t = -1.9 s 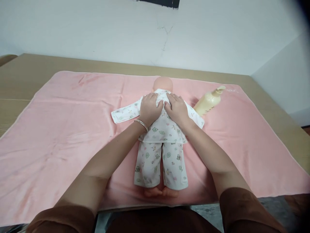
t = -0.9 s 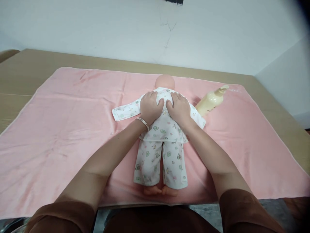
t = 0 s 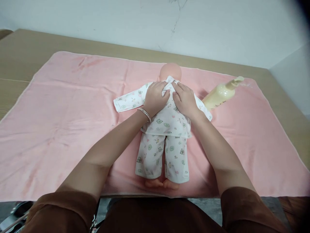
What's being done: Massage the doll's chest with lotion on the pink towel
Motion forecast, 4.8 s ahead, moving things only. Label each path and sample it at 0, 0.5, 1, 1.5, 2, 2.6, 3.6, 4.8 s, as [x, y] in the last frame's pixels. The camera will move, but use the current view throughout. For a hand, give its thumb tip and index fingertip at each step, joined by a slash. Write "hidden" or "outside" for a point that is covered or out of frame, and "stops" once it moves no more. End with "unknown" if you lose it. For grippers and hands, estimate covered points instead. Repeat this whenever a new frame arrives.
right hand: [175, 92]/[171, 82] [174, 92]/[172, 82] [175, 92]/[173, 86] [175, 92]/[170, 86] [175, 93]/[171, 82] [176, 93]/[174, 91] [175, 93]/[173, 83] [175, 93]/[172, 83]

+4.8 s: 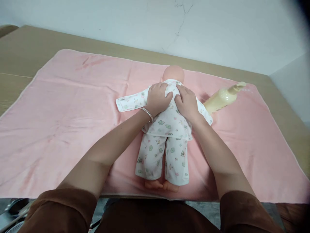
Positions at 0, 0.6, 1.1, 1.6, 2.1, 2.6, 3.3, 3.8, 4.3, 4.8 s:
left hand: [170, 93]/[170, 88] [169, 92]/[169, 88] [168, 92]/[172, 88] [169, 93]/[171, 86] [169, 93]/[170, 87] [170, 92]/[170, 92] [170, 92]/[169, 90] [170, 92]/[170, 92] [173, 89]/[171, 86] [170, 88]/[170, 78]
right hand: [178, 95]/[175, 85] [178, 95]/[175, 85] [178, 95]/[172, 86] [179, 96]/[174, 85] [178, 96]/[175, 86] [178, 94]/[176, 93] [178, 95]/[175, 88] [178, 95]/[174, 89] [178, 94]/[175, 86] [175, 95]/[174, 82]

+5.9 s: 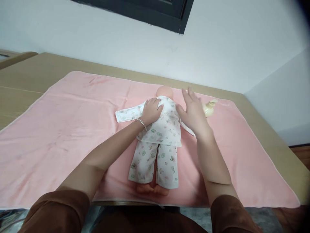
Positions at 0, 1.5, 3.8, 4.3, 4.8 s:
baby doll in white patterned pajamas: [160, 132] [155, 139] stops
left hand: [163, 104]/[162, 101] [167, 94]/[182, 95] [151, 76]/[174, 76] [155, 88]/[171, 72] [134, 91]/[153, 83]
right hand: [177, 105]/[180, 88] [210, 105]/[206, 98] [137, 118]/[153, 77] [164, 103]/[161, 73] [133, 121]/[138, 89]

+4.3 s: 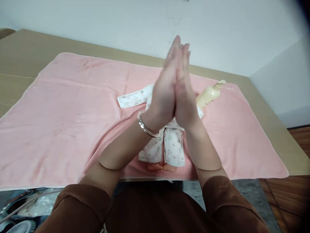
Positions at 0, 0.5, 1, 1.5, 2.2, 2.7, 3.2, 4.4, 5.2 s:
baby doll in white patterned pajamas: [164, 129] [164, 129] [164, 129] [164, 129] [164, 117] stops
left hand: [166, 61]/[185, 41] [141, 66]/[160, 59] [122, 26]/[152, 18] [176, 71]/[192, 46] [158, 71]/[164, 76] [163, 82]/[168, 88] [163, 82]/[168, 89] [167, 91]/[165, 84] [167, 91]/[167, 88]
right hand: [182, 73]/[174, 40] [148, 95]/[149, 61] [145, 94]/[137, 68] [204, 70]/[186, 51] [166, 91]/[165, 83] [170, 91]/[171, 84] [172, 97]/[172, 89] [170, 91]/[171, 87] [171, 92]/[168, 91]

